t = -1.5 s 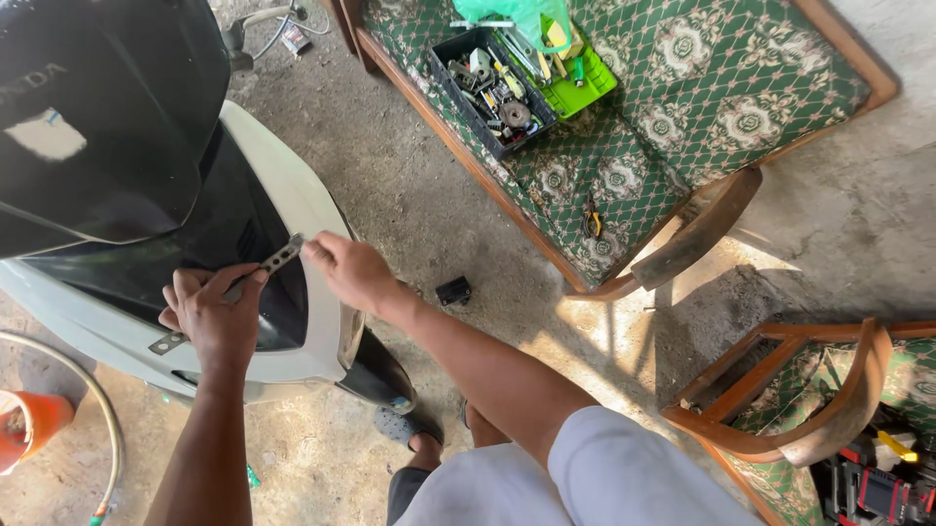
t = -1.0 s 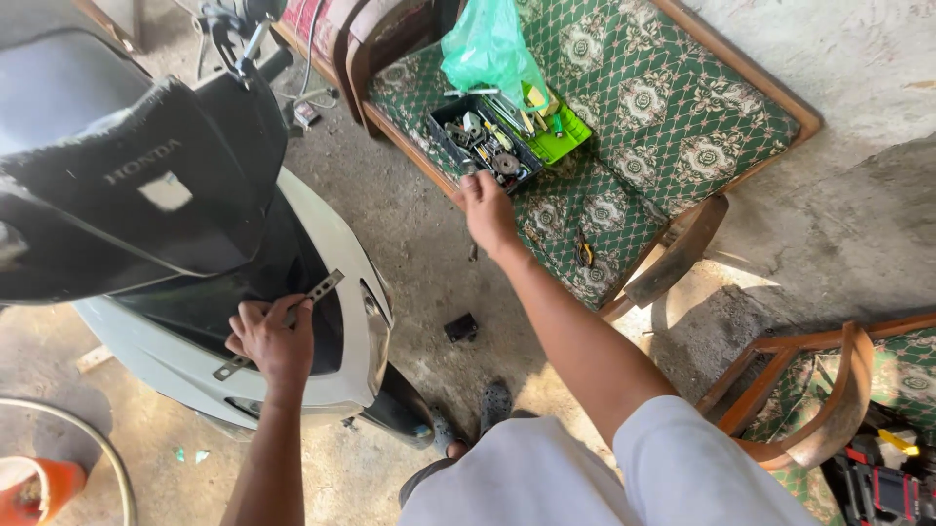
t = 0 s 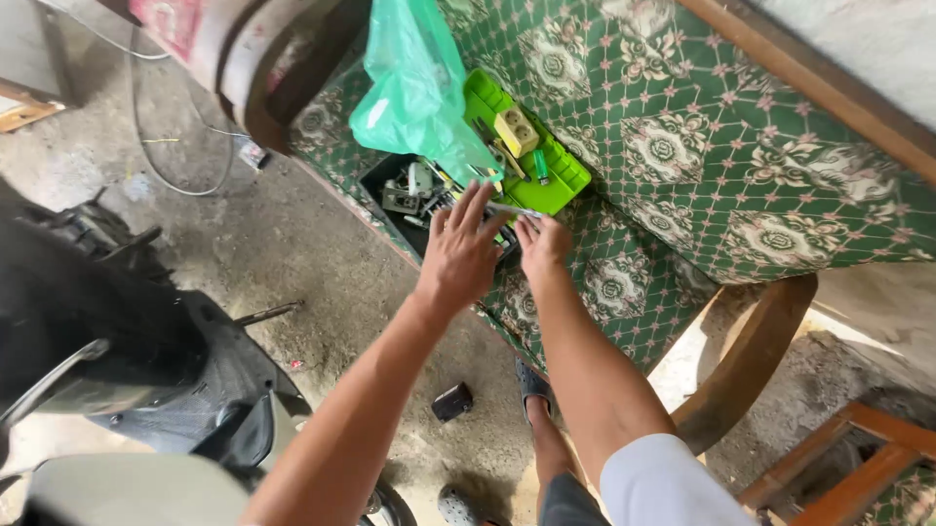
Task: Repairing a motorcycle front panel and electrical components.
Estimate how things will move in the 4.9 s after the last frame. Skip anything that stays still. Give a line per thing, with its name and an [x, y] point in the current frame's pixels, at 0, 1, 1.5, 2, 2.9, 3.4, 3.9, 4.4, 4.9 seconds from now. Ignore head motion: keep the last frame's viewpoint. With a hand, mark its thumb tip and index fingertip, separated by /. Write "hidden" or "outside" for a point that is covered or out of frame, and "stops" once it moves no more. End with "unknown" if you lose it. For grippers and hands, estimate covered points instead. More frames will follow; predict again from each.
small open-end wrench: hidden hidden hidden [512, 162] [521, 206] [376, 288] outside outside outside
green plastic bag: [417, 91] [379, 101] [391, 109] outside stops
left hand: [494, 250]/[501, 206] [373, 164]/[347, 109] [401, 178]/[390, 129] [464, 212]/[462, 172] [476, 261]/[464, 241] [391, 295]/[397, 286] outside outside outside
right hand: [543, 210]/[531, 207] [525, 191]/[526, 172] [530, 170]/[530, 171] [519, 179]/[523, 175] [531, 219]/[533, 215] [402, 315]/[405, 310] outside outside outside

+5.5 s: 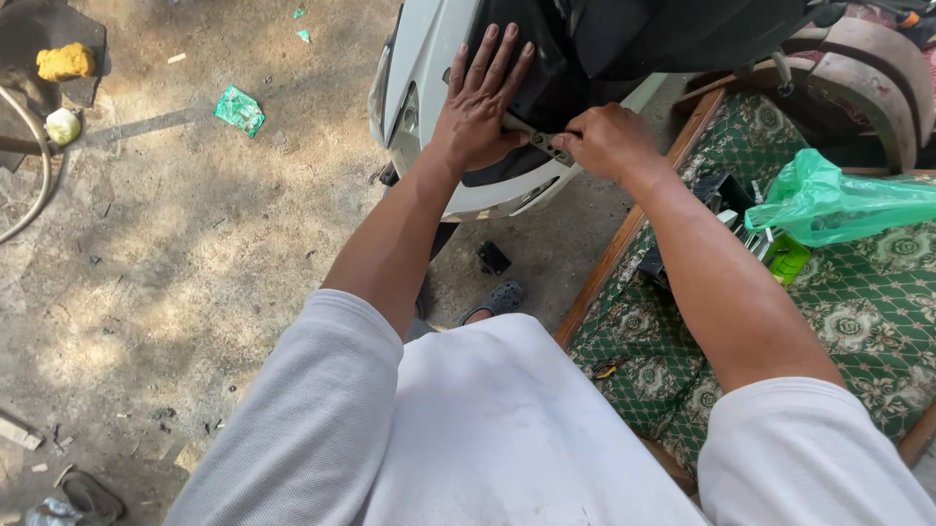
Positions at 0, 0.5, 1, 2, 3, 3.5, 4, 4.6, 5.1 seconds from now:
small open-end wrench: [560, 139] [542, 153] [568, 172] [592, 189] [582, 185] [559, 178] [583, 191] [583, 174] [583, 183]
left hand: [527, 141]/[531, 47] [524, 141]/[531, 55] [548, 159]/[568, 72] [559, 158]/[578, 74] [558, 165]/[581, 81] stops
right hand: [556, 143]/[567, 142] [540, 157]/[561, 167] [566, 176]/[567, 190] [591, 185]/[588, 191] [573, 189]/[582, 200] [555, 177]/[529, 195] [584, 191]/[582, 195] [582, 171]/[607, 165] [575, 187]/[593, 192]

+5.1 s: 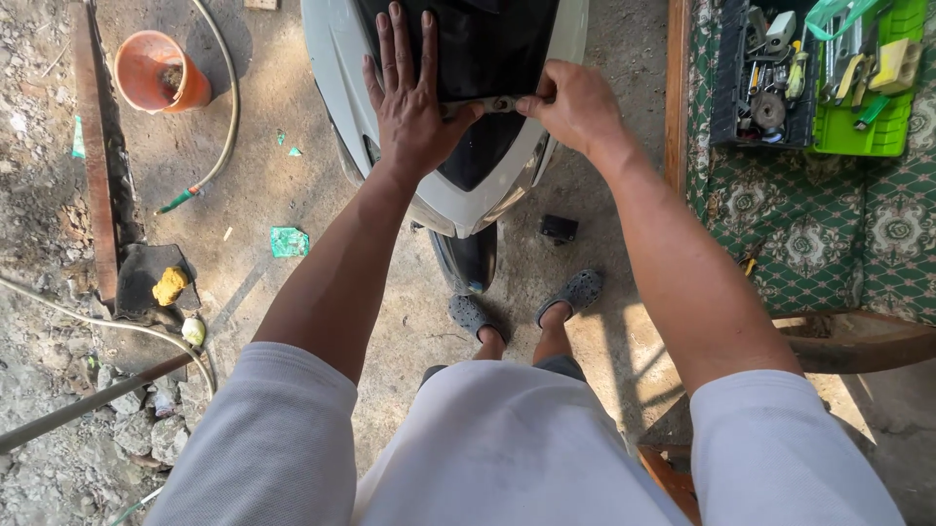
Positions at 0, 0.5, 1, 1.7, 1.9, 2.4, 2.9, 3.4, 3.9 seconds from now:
small open-end wrench: [524, 101] [501, 115] [493, 120] [481, 96] [475, 89] [469, 86] [476, 85] [483, 95] [472, 127]
left hand: [480, 108]/[424, 17] [476, 106]/[415, 16] [467, 109]/[410, 16] [446, 94]/[389, 24] [449, 94]/[390, 24] [449, 94]/[390, 27] [449, 93]/[395, 27] [449, 94]/[395, 30] [451, 98]/[399, 35]
right hand: [519, 110]/[540, 101] [496, 121]/[508, 144] [494, 123]/[477, 140] [482, 93]/[492, 92] [477, 86]/[487, 83] [471, 71]/[476, 62] [483, 77]/[488, 70] [486, 94]/[508, 79] [463, 133]/[479, 157]

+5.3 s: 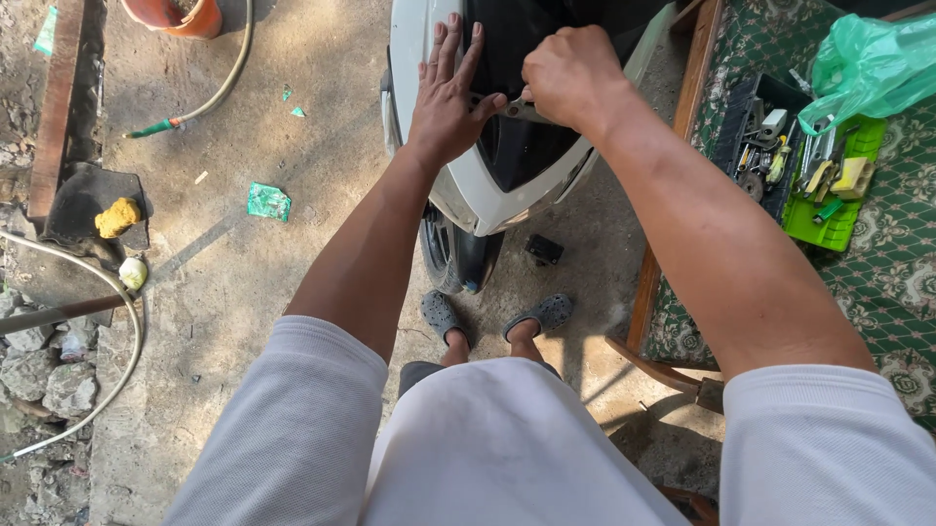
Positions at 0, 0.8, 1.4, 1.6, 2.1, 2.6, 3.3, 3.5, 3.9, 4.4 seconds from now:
small open-end wrench: [521, 102] [538, 110] [532, 125] [530, 128] [522, 138] [522, 137] [533, 148] [536, 148] [537, 145] [544, 148]
left hand: [505, 102]/[483, 29] [507, 99]/[482, 34] [517, 126]/[479, 40] [519, 129]/[476, 41] [517, 135]/[479, 52] [513, 134]/[476, 57] [527, 137]/[490, 67] [529, 137]/[493, 65] stops
right hand: [524, 91]/[544, 84] [531, 107]/[557, 102] [527, 121]/[557, 113] [525, 127]/[555, 118] [516, 141]/[542, 127] [513, 147]/[542, 134] [524, 151]/[555, 148] [525, 152]/[558, 147] stops

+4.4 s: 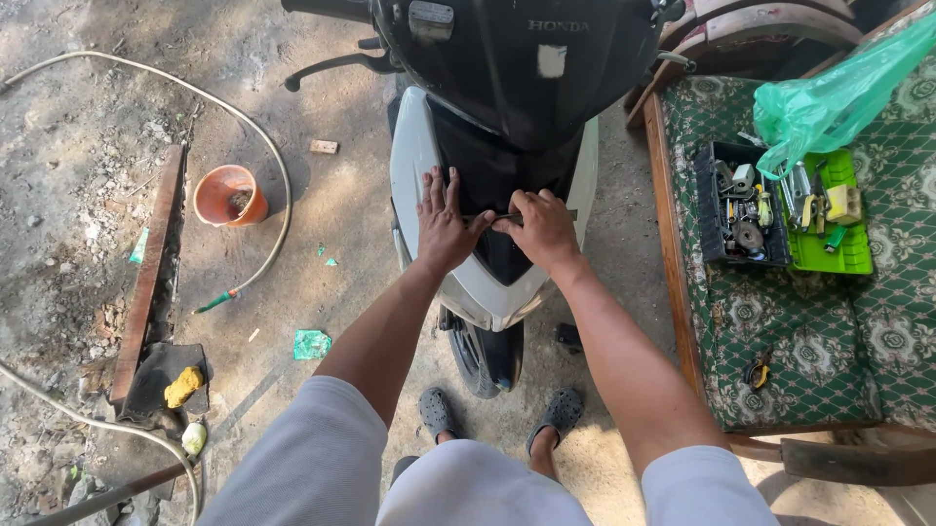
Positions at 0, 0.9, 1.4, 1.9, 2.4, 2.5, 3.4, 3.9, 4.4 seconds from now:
small open-end wrench: [505, 219] [500, 218] [496, 220] [523, 211] [564, 237] [562, 236] [546, 229] [546, 228] [530, 233]
left hand: [494, 213]/[452, 168] [478, 219]/[477, 217] [474, 220]/[475, 218] [468, 224]/[474, 221] [517, 210]/[517, 157] stops
right hand: [494, 226]/[518, 213] [500, 217]/[512, 215] [497, 216]/[511, 213] [525, 216]/[531, 218] [574, 227]/[566, 239] [569, 233]/[561, 246] [545, 228]/[553, 231] [544, 229]/[547, 239] [527, 236]/[519, 252]

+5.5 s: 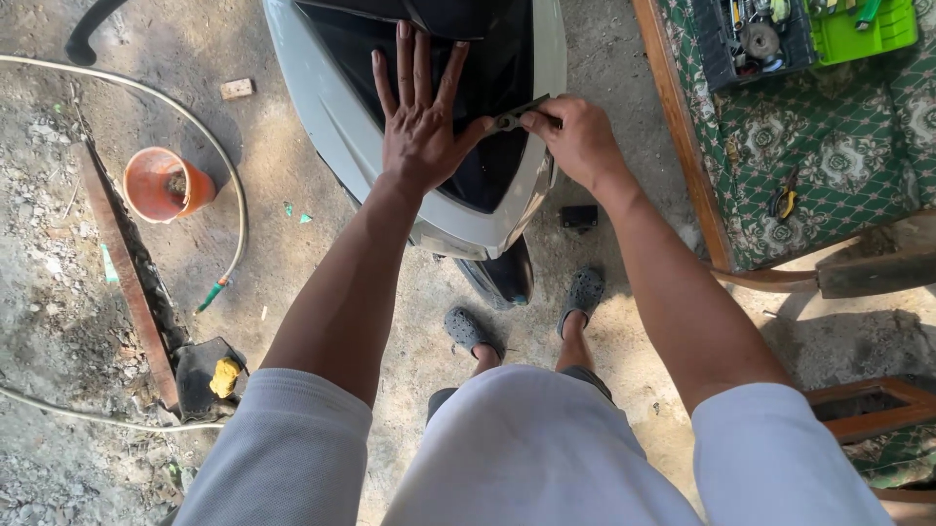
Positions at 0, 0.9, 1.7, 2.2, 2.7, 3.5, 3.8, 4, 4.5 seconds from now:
small open-end wrench: [522, 121] [513, 135] [517, 140] [518, 122] [511, 131] [511, 140] [505, 146] [499, 143] [507, 139]
left hand: [494, 121]/[461, 40] [497, 123]/[458, 45] [490, 119]/[455, 41] [495, 121]/[459, 44] [500, 120]/[457, 45] [500, 117]/[458, 48] [498, 117]/[457, 49] [493, 120]/[454, 52] [434, 151]/[423, 146]
right hand: [525, 118]/[533, 120] [515, 134]/[520, 155] [532, 134]/[522, 155] [517, 119]/[538, 125] [508, 130]/[545, 135] [510, 138]/[523, 173] [507, 146]/[495, 187] [502, 149]/[494, 187] [509, 152]/[498, 167]

